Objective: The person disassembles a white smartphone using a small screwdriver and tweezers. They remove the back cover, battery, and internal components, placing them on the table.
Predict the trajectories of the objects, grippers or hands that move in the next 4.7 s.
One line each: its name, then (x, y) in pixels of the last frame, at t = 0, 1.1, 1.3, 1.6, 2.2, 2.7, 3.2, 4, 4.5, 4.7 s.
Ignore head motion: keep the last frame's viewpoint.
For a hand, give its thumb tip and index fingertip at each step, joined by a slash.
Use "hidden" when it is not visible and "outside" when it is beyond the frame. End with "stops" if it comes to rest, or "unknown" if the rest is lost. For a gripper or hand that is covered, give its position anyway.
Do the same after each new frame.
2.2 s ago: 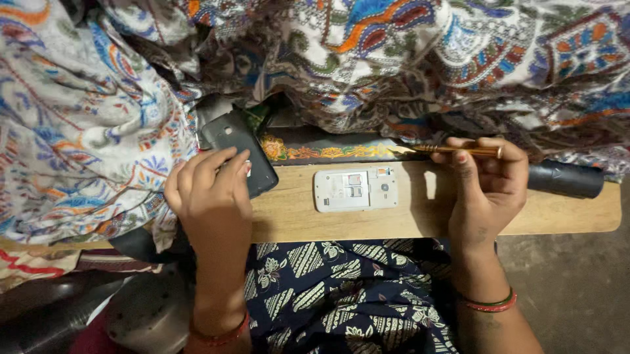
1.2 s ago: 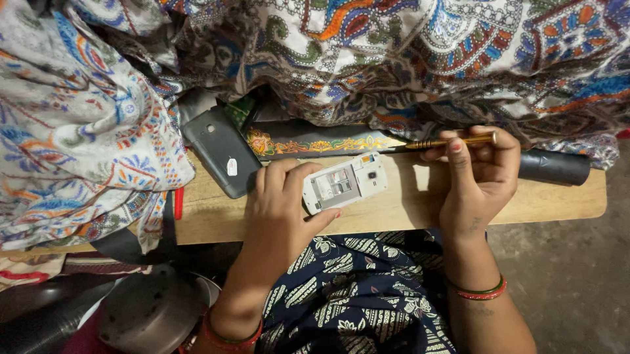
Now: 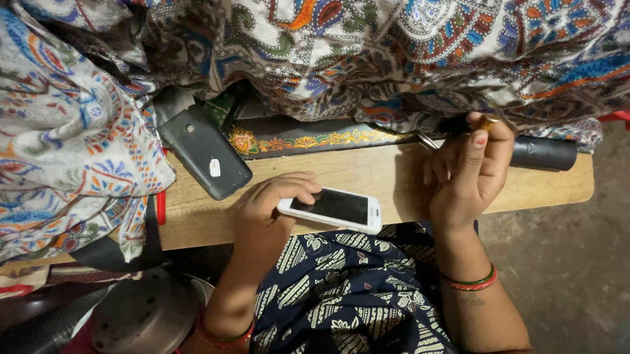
white smartphone: (331, 207) (346, 186) (361, 188) (376, 190) (383, 183) (386, 198) (380, 215) (357, 169) (352, 171) (356, 176)
small gold screwdriver: (471, 129) (402, 187) (411, 189) (414, 179) (418, 159) (430, 168) (443, 176) (417, 186) (416, 193) (418, 196)
left hand: (292, 207)/(305, 197) (310, 178)/(321, 169) (329, 185)/(338, 181) (352, 210)/(348, 187) (368, 246)/(369, 179) (368, 259)/(374, 206) (373, 287)/(318, 196) (338, 199)/(318, 150) (327, 199)/(307, 152) (330, 202)/(316, 158)
right hand: (483, 140)/(470, 129) (373, 218)/(376, 159) (383, 222)/(384, 146) (398, 203)/(387, 147) (399, 178)/(385, 143) (419, 170)/(367, 160) (444, 199)/(389, 150) (378, 183)/(376, 148) (377, 191)/(377, 157) (380, 189)/(380, 166)

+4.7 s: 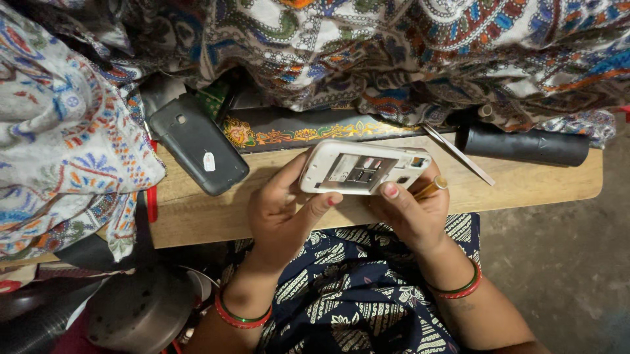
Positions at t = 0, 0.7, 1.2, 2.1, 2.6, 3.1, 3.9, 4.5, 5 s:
white smartphone: (362, 168) (364, 175) (360, 178) (357, 181) (362, 183) (367, 174) (327, 180) (307, 175) (319, 160)
small gold screwdriver: (427, 191) (429, 189) (419, 179) (408, 177) (427, 192) (441, 196) (391, 211) (374, 135) (380, 142)
left hand: (336, 195)/(321, 149) (341, 210)/(324, 159) (341, 219)/(327, 165) (335, 211)/(330, 179) (327, 197)/(323, 167) (324, 173)/(316, 126) (335, 197)/(285, 103) (293, 147)/(308, 111) (296, 148)/(305, 128)
right hand: (388, 183)/(388, 158) (396, 184)/(388, 158) (388, 176)/(380, 158) (379, 179)/(377, 136) (381, 191)/(390, 172) (376, 195)/(390, 177) (350, 247)/(360, 189) (367, 144)/(372, 113) (362, 184)/(365, 158)

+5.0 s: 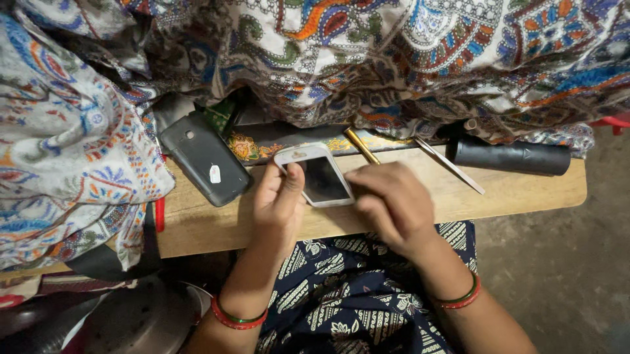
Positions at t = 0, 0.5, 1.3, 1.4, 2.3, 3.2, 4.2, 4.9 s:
white smartphone: (315, 176) (331, 186) (334, 217) (335, 217) (331, 199) (343, 198) (364, 203) (360, 208)
left hand: (293, 166)/(302, 148) (320, 195)/(327, 173) (331, 219)/(334, 211) (331, 222)/(335, 214) (313, 198)/(316, 175) (339, 198)/(327, 164) (376, 238)/(365, 190) (360, 235)/(366, 196)
right hand: (355, 197)/(356, 173) (338, 200)/(350, 188) (346, 204)/(351, 194) (347, 205)/(348, 190) (339, 218)/(345, 197) (353, 213)/(348, 188) (357, 224)/(370, 197) (353, 220)/(364, 204)

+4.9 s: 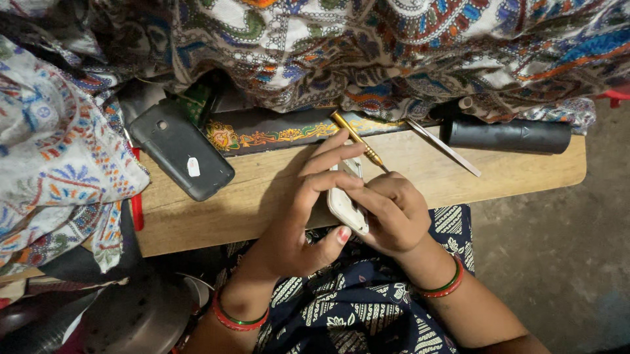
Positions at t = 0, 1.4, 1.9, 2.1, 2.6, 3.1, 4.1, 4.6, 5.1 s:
white smartphone: (348, 195) (334, 160) (332, 162) (328, 164) (332, 175) (329, 174) (344, 165) (352, 163) (357, 169)
left hand: (347, 224)/(352, 182) (316, 185)/(301, 124) (329, 196)/(271, 119) (326, 192)/(268, 120) (333, 206)/(289, 137) (326, 202)/(292, 152) (306, 203)/(298, 129) (318, 206)/(310, 141) (320, 207)/(319, 149)
right hand: (341, 207)/(352, 189) (378, 157)/(364, 115) (372, 168)/(367, 121) (364, 174)/(364, 124) (367, 153)/(349, 141) (363, 152)/(347, 142) (380, 143)/(362, 129) (387, 135)/(372, 123) (389, 144)/(385, 113)

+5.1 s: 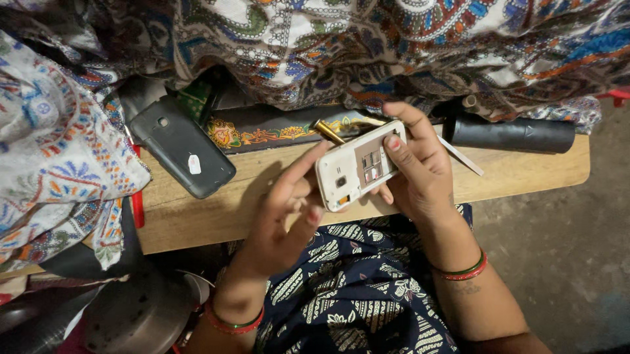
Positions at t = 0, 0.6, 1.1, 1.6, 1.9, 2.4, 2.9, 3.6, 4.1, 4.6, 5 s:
white smartphone: (361, 165) (364, 168) (357, 172) (344, 177) (329, 185) (322, 187) (342, 181) (355, 167) (344, 168) stops
left hand: (323, 203)/(322, 145) (314, 205)/(322, 179) (312, 196)/(315, 176) (317, 192)/(283, 122) (314, 192)/(317, 129) (282, 181)/(322, 150) (286, 173)/(337, 172) (282, 191)/(326, 187) (331, 240)/(303, 139) (336, 225)/(313, 143) (340, 218)/(316, 140)
right hand: (394, 140)/(390, 109) (392, 153)/(398, 129) (387, 162)/(395, 144) (382, 191)/(401, 181) (354, 210)/(371, 198) (348, 211)/(362, 193) (368, 195)/(387, 176) (409, 158)/(409, 147) (390, 162)/(394, 117) (392, 165)/(391, 128) (393, 159)/(392, 124)

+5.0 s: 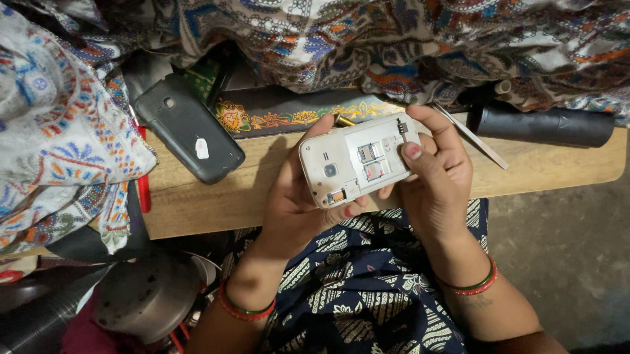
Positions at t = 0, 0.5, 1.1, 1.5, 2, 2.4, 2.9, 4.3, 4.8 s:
white smartphone: (360, 159) (352, 166) (353, 165) (351, 176) (341, 142) (350, 146) (334, 140) (319, 167) (313, 174)
small gold screwdriver: (345, 121) (345, 121) (345, 121) (373, 127) (442, 137) (478, 188) (362, 209) (336, 206) (327, 214)
left hand: (352, 209)/(329, 125) (356, 214)/(331, 121) (343, 217)/(315, 135) (322, 227)/(312, 132) (335, 189)/(301, 116) (358, 182)/(321, 129) (337, 177)/(297, 129) (350, 185)/(304, 135) (353, 176)/(301, 142)
right hand: (411, 148)/(411, 111) (400, 153)/(395, 116) (407, 157)/(414, 116) (399, 153)/(394, 121) (451, 147)/(444, 120) (435, 181)/(433, 170) (368, 215)/(365, 192) (352, 197)/(344, 202) (337, 217)/(340, 199)

